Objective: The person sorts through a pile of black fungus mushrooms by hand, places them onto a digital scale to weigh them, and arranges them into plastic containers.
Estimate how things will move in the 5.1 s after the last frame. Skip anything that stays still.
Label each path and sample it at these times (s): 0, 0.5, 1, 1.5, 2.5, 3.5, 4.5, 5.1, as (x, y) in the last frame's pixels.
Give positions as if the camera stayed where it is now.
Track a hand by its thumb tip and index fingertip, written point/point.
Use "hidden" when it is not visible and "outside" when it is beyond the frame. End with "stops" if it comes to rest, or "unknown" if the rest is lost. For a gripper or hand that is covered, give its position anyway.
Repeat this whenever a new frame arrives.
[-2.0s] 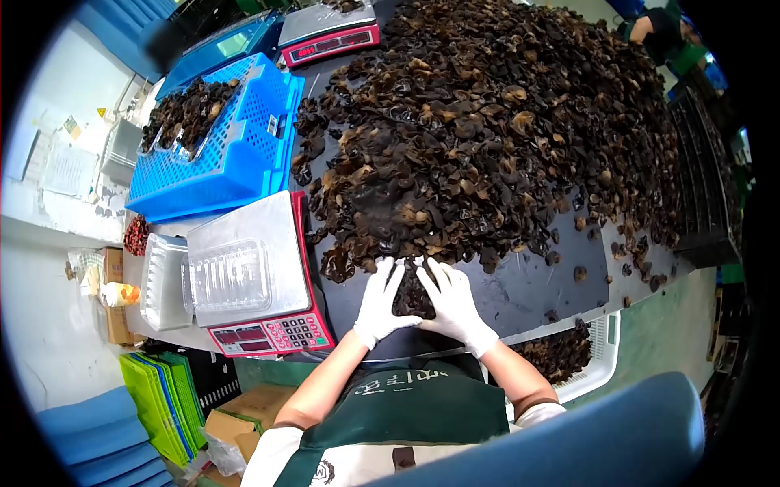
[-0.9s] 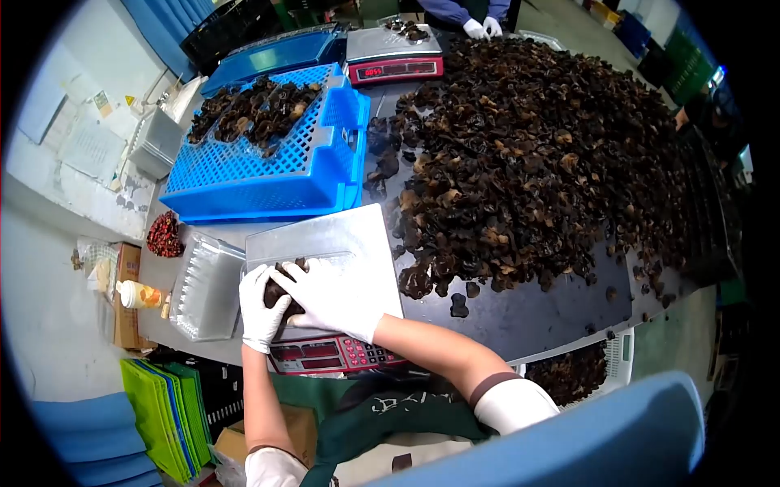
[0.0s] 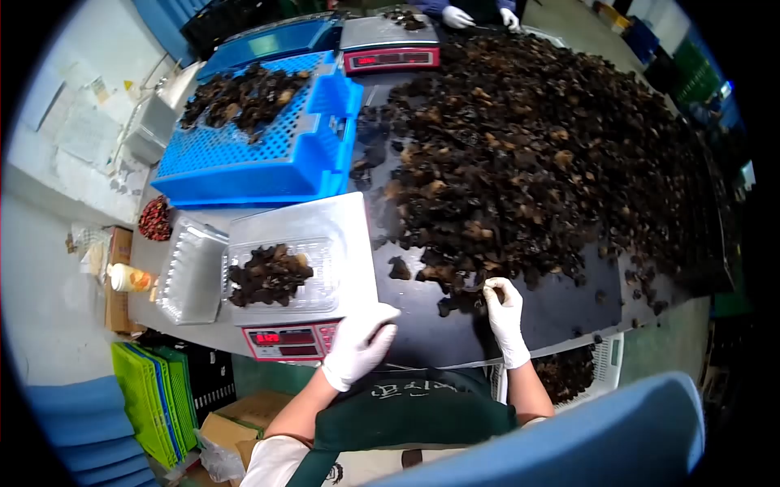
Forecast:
small clump of brown fungus pieces: (468, 300) (474, 291) (296, 260) (291, 280) (291, 280) (301, 265) (306, 272) (314, 273)
left hand: (393, 328)/(395, 314) (444, 334)/(449, 325) (295, 296)/(278, 274) (205, 300)/(187, 283) (230, 299)/(230, 283) (249, 306)/(236, 288) (241, 305)/(228, 289) (212, 302)/(202, 288)
right hand: (484, 287)/(485, 286) (481, 292)/(482, 274) (309, 274)/(300, 269) (373, 278)/(368, 273) (399, 288)/(392, 262) (292, 269)/(286, 252) (291, 269)/(287, 263) (421, 279)/(424, 258)

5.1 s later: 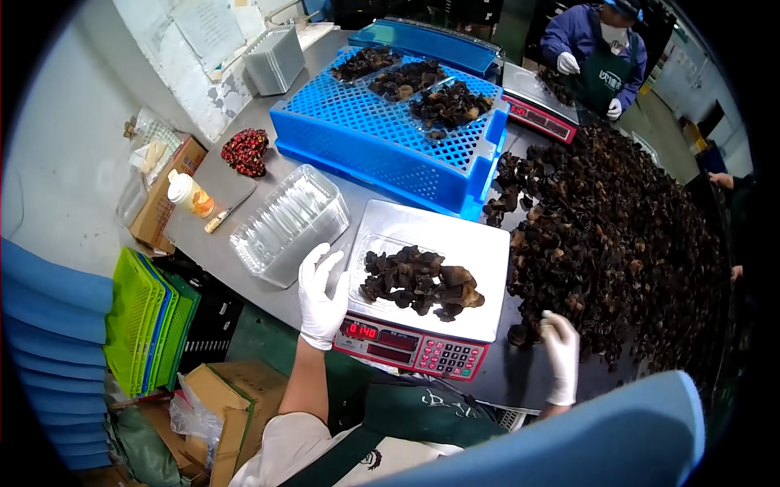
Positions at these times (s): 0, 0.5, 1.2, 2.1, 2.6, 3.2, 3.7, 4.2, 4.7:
right hand: (543, 326)/(548, 311) (521, 307)/(522, 302) (519, 316)/(526, 302) (524, 290)/(527, 280) (515, 302)/(515, 290) (488, 326)/(489, 307) (515, 298)/(522, 280) (522, 286)/(526, 278) (519, 298)/(520, 283)

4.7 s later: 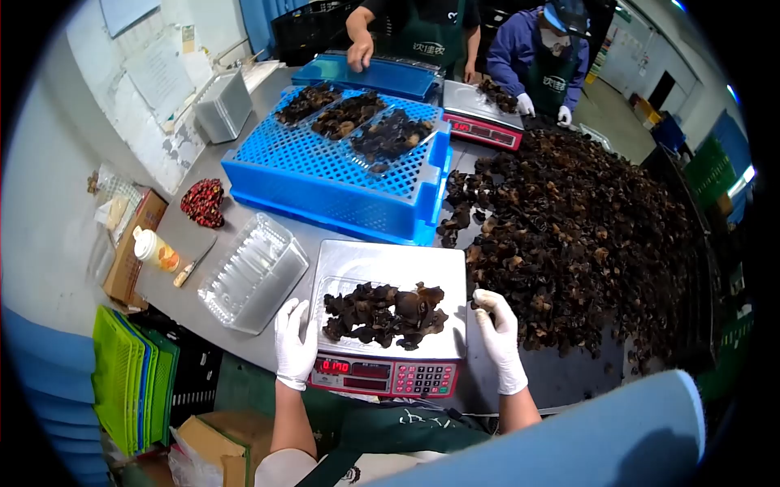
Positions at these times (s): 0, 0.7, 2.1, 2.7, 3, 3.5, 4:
clear plastic tray: (378, 314) (378, 314) (384, 199) (404, 131) stops
clear plastic tray: hidden hidden hidden (253, 275) (253, 275) (262, 274) (334, 264)
handful of black fungus mushrooms: (381, 315) (377, 316) (383, 196) (405, 130) stops
left hand: (313, 323)/(305, 304) (375, 348)/(343, 296) (324, 221)/(320, 210) (353, 225)/(349, 208) (267, 288)/(262, 282) (252, 282)/(251, 283) (306, 299)/(304, 297)
right hand: (479, 313)/(477, 299) (395, 349)/(412, 302) (442, 194)/(437, 191) (497, 265)/(488, 262) (500, 324)/(493, 319) (457, 371)/(451, 366) (461, 389)/(455, 381)

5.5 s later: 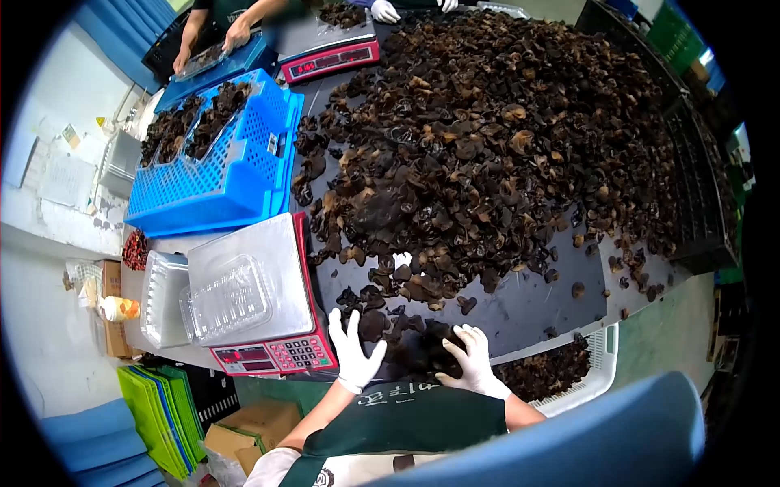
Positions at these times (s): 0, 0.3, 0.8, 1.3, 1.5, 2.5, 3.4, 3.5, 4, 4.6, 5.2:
left hand: (381, 344)/(355, 313) (383, 332)/(372, 311) (367, 351)/(346, 325) (382, 345)/(371, 312) (378, 341)/(372, 310) (368, 320)/(369, 306) (392, 308)/(397, 299) (413, 311)/(427, 303) (413, 289)/(416, 285) (402, 295)/(407, 275) (392, 332)/(399, 308)
right hand: (441, 373)/(444, 343) (425, 348)/(426, 327) (392, 311)/(389, 307) (538, 353)/(543, 337) (456, 377)/(465, 335) (435, 302)/(438, 281) (557, 361)/(569, 345) (537, 348)/(545, 329) (488, 332)/(489, 320) (468, 310)/(470, 300) (402, 362)/(404, 329)

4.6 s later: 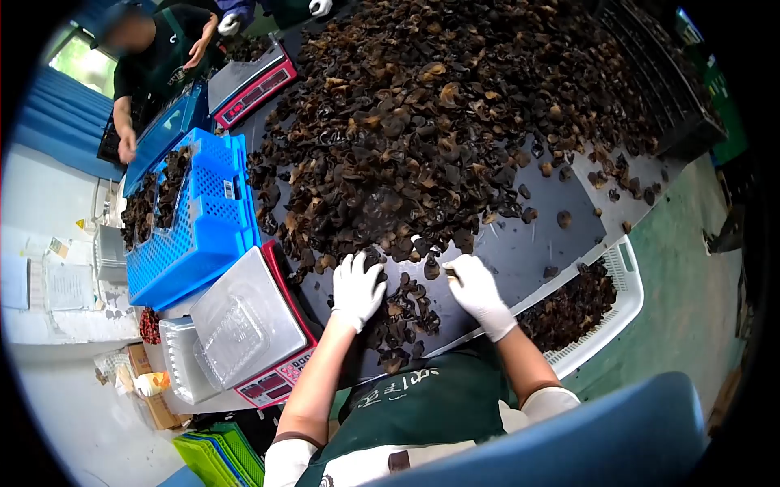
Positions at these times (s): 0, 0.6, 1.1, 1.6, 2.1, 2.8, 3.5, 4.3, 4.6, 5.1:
handful of black fungus mushrooms: (402, 320) (392, 321) (377, 319) (383, 318) (374, 316) (371, 317) (355, 320) (222, 348) (232, 340) (232, 340)
small clump of dark fungus pieces: hidden hidden hidden hidden hidden hidden hidden (214, 369) (214, 369) (338, 320)
left hand: (381, 285)/(379, 265) (380, 323)/(378, 298) (360, 326)/(335, 303) (377, 348)/(363, 316) (391, 375)/(397, 358) (397, 344)/(378, 316) (304, 341)/(305, 321) (210, 348)/(200, 338) (196, 362)/(183, 354) (284, 364)/(276, 348)
right hand: (450, 278)/(448, 267) (399, 349)/(388, 317) (418, 287)/(415, 266) (413, 324)/(404, 305) (432, 321)/(421, 308) (404, 309)/(394, 299) (398, 260)/(378, 269) (225, 369)/(200, 341) (315, 295)/(314, 268) (347, 289)/(350, 279)

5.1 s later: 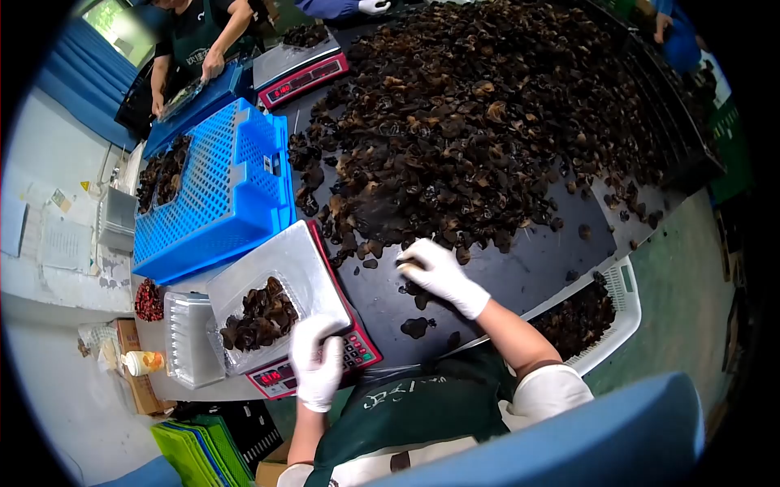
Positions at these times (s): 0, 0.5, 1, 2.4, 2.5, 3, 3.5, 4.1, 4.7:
small clump of dark fungus pieces: (417, 287) (422, 284) (421, 285) (230, 327) hidden hidden hidden hidden hidden
left hand: (338, 339)/(332, 320) (411, 321)/(415, 312) (428, 283)/(429, 275) (225, 336)/(218, 325) (226, 337)/(218, 319) (212, 345)/(197, 325) (252, 338)/(237, 313) (257, 335)/(243, 314) (236, 342)/(217, 313)
right hand: (403, 270)/(406, 260) (448, 309)/(449, 299) (466, 305)/(464, 294) (229, 337)/(219, 323) (239, 342)/(220, 318) (247, 319)/(241, 288) (270, 308)/(264, 298) (271, 312)/(264, 303) (335, 245)/(331, 242)

